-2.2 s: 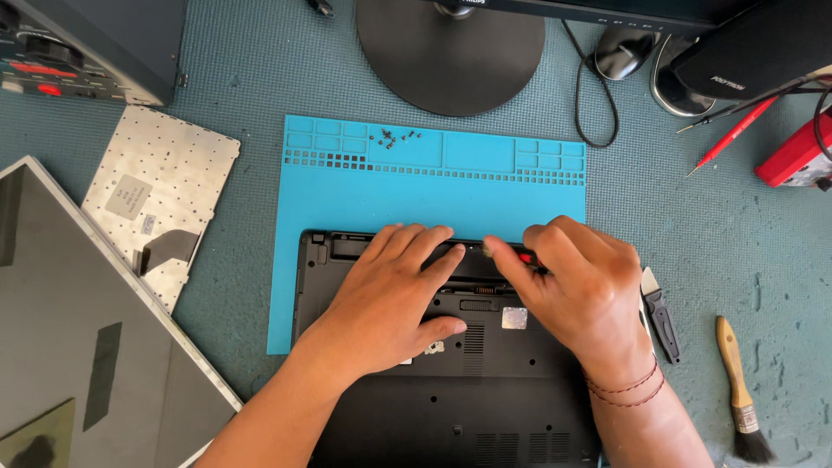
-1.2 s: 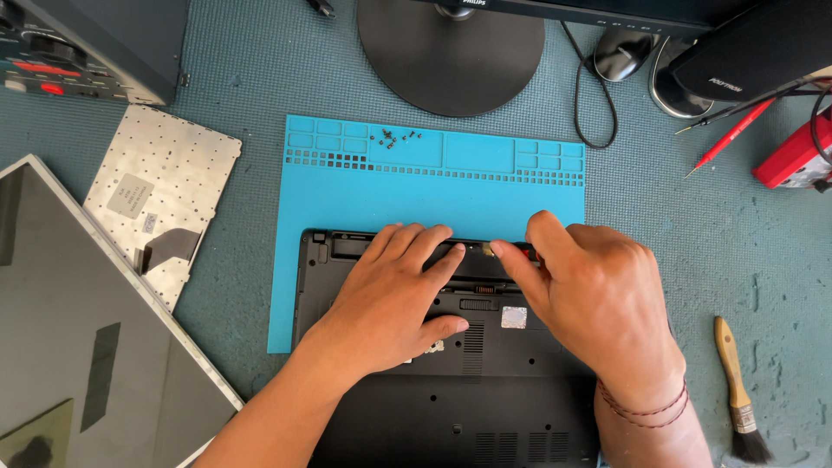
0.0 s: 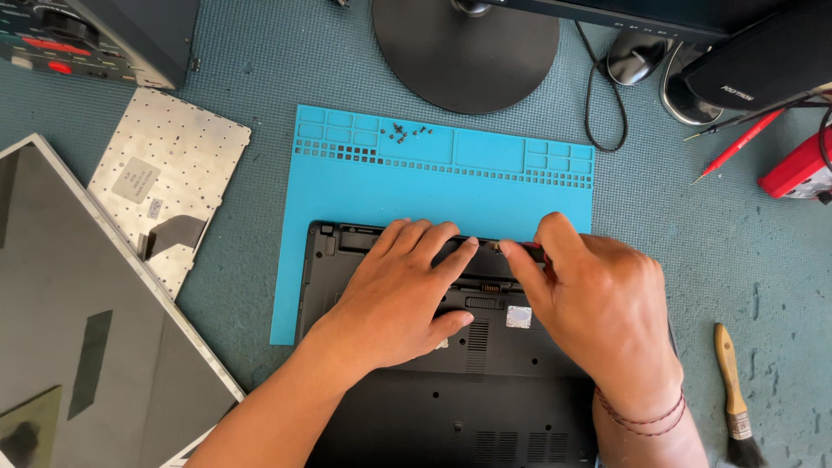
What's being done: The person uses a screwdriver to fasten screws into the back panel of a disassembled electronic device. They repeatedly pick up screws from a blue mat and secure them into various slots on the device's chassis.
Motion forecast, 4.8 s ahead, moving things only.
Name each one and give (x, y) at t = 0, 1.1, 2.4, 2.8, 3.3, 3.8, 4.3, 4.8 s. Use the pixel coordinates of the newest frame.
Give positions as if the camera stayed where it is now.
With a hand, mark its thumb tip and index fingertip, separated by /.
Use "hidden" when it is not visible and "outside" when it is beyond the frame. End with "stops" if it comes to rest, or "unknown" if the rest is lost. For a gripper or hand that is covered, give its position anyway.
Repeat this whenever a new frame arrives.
black and red screwdriver: (523, 248) (523, 255) (554, 310) (556, 307) (548, 312) (552, 330) (704, 281) (573, 310)
left hand: (468, 315)/(472, 242) (469, 235)/(476, 252) (498, 320)/(515, 298) (508, 311)/(518, 305) (496, 296)/(507, 309) (507, 320)/(505, 329) (488, 284)/(490, 282) (491, 303)/(497, 292)
right hand: (512, 246)/(555, 259) (506, 255)/(552, 265) (570, 320)/(578, 306) (564, 320)/(571, 308) (559, 327)/(567, 310) (554, 338)/(566, 324) (740, 294)/(738, 291) (613, 317)/(610, 306)

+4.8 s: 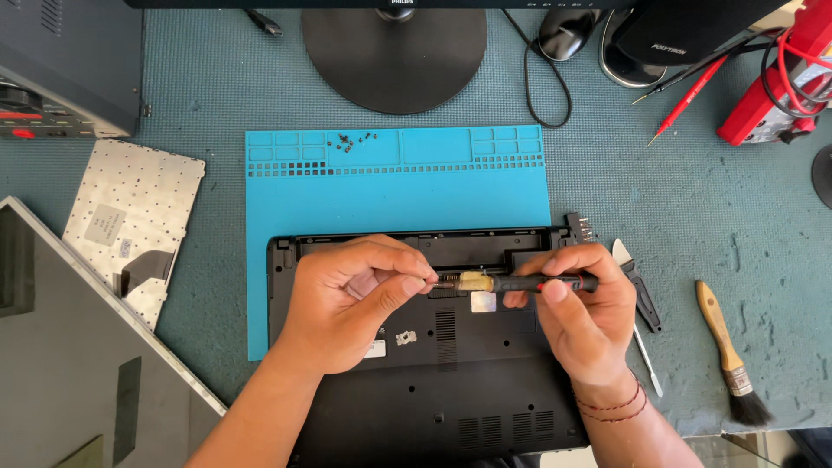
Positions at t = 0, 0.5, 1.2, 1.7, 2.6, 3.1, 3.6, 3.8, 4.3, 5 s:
black and red screwdriver: (515, 282) (512, 275) (517, 291) (511, 276) (540, 261) (531, 264) (516, 268) (509, 267) (492, 276) (508, 275)
left hand: (417, 284)/(420, 273) (419, 277)/(424, 266) (422, 279)/(433, 272) (422, 270)/(433, 264) (446, 322)/(454, 268) (450, 322)/(452, 257) (452, 320)/(456, 269) stops
right hand: (551, 283)/(550, 273) (548, 280)/(549, 268) (545, 307)/(565, 296) (533, 288)/(561, 270) (559, 268)/(601, 232) (547, 273)/(578, 236) (532, 278)/(551, 239) (522, 280)/(536, 240) (492, 285)/(506, 268) (500, 277)/(555, 283)

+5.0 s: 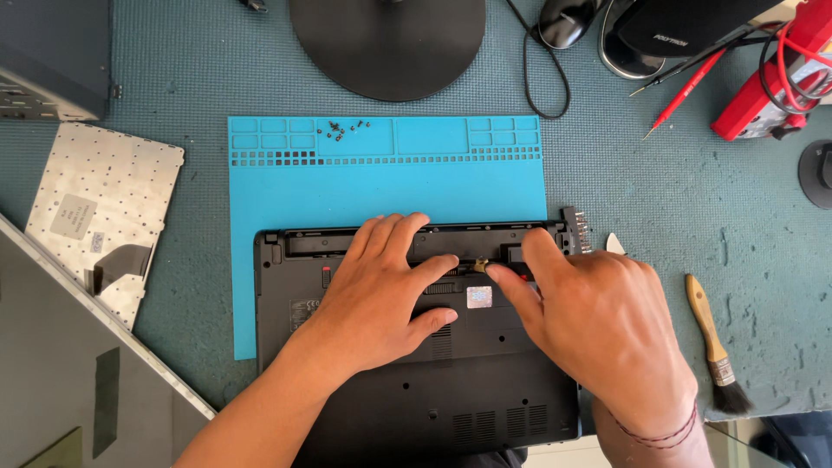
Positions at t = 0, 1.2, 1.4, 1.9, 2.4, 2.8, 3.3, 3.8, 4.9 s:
black and red screwdriver: (507, 270) (497, 269) (496, 270) (488, 271) (494, 270) (492, 273) (498, 270) (494, 267) (530, 260)
right hand: (498, 272)/(555, 278) (491, 273)/(531, 275) (495, 290)/(500, 252) (494, 285)/(513, 278) (489, 279)/(534, 287) (490, 283)/(528, 279) (484, 271)/(539, 277) (487, 270)/(532, 275) (552, 245)/(557, 260)

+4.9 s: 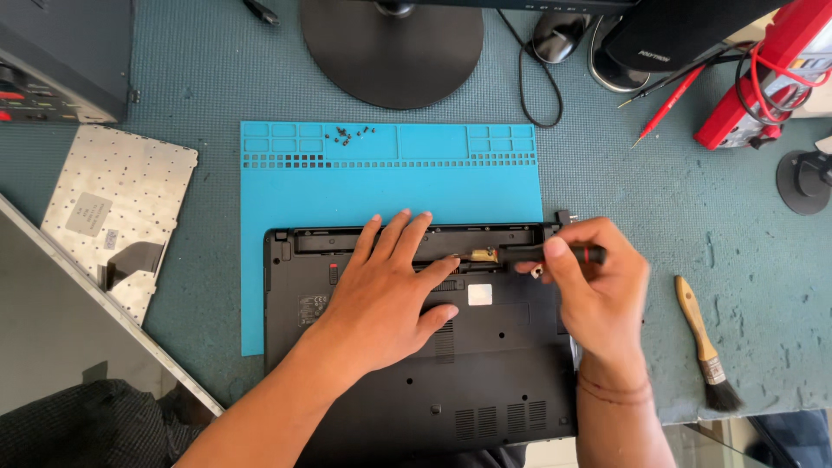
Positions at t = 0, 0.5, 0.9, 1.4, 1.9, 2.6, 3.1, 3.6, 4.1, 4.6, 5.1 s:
black and red screwdriver: (530, 254) (505, 259) (503, 262) (497, 263) (521, 280) (510, 283) (507, 279) (612, 235) (582, 226) (537, 221) (523, 222)
tiny black screw: hidden hidden hidden hidden (439, 257) (437, 246) (437, 246) (522, 203) hidden hidden hidden
left hand: (452, 308)/(454, 259) (469, 277)/(472, 260) (462, 274)/(469, 270) (438, 254)/(445, 258) (431, 248)/(440, 251) (429, 246)/(439, 246) (431, 245)/(436, 247) (480, 277)/(482, 248) (509, 318)/(501, 248) (497, 327)/(476, 240) (497, 325)/(475, 237)
right hand: (550, 238)/(556, 253) (519, 255)/(516, 254) (515, 254)/(514, 254) (511, 259)/(512, 254) (554, 304)/(559, 289) (538, 308)/(554, 306) (538, 302)/(547, 304) (635, 238)/(681, 248) (591, 224)/(621, 187) (540, 220)/(553, 190) (524, 219)/(531, 194)

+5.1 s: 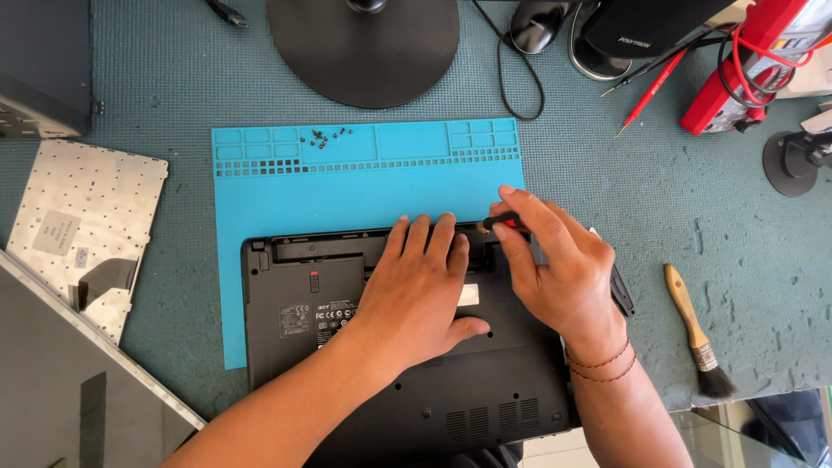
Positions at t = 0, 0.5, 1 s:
right hand: (505, 220)/(509, 194) (488, 195)/(532, 212) (486, 218)/(539, 222)

